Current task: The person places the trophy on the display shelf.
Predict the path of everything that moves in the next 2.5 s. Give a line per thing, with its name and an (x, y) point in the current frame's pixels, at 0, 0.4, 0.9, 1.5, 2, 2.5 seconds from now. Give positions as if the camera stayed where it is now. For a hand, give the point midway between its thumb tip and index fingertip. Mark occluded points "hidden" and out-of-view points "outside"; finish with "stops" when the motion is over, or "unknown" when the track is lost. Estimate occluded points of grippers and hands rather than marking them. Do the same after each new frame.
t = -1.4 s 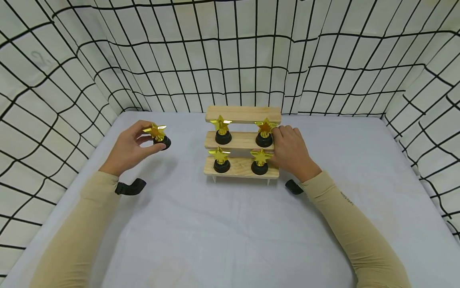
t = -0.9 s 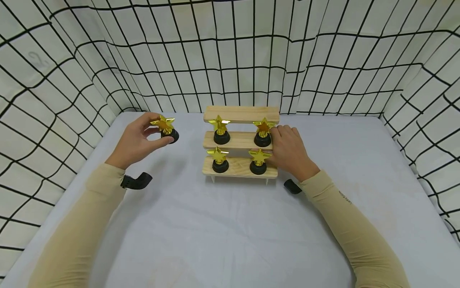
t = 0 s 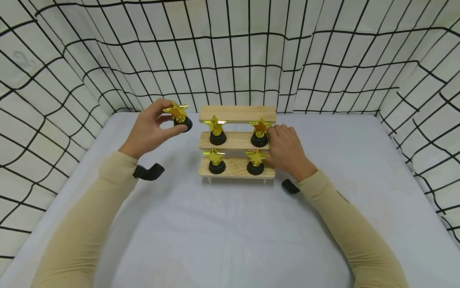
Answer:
gold star trophy with black base: (180, 117) (185, 111) (194, 102) (206, 94) (222, 98) (231, 100)
left hand: (175, 119) (180, 112) (189, 104) (202, 98) (216, 101) (224, 103)

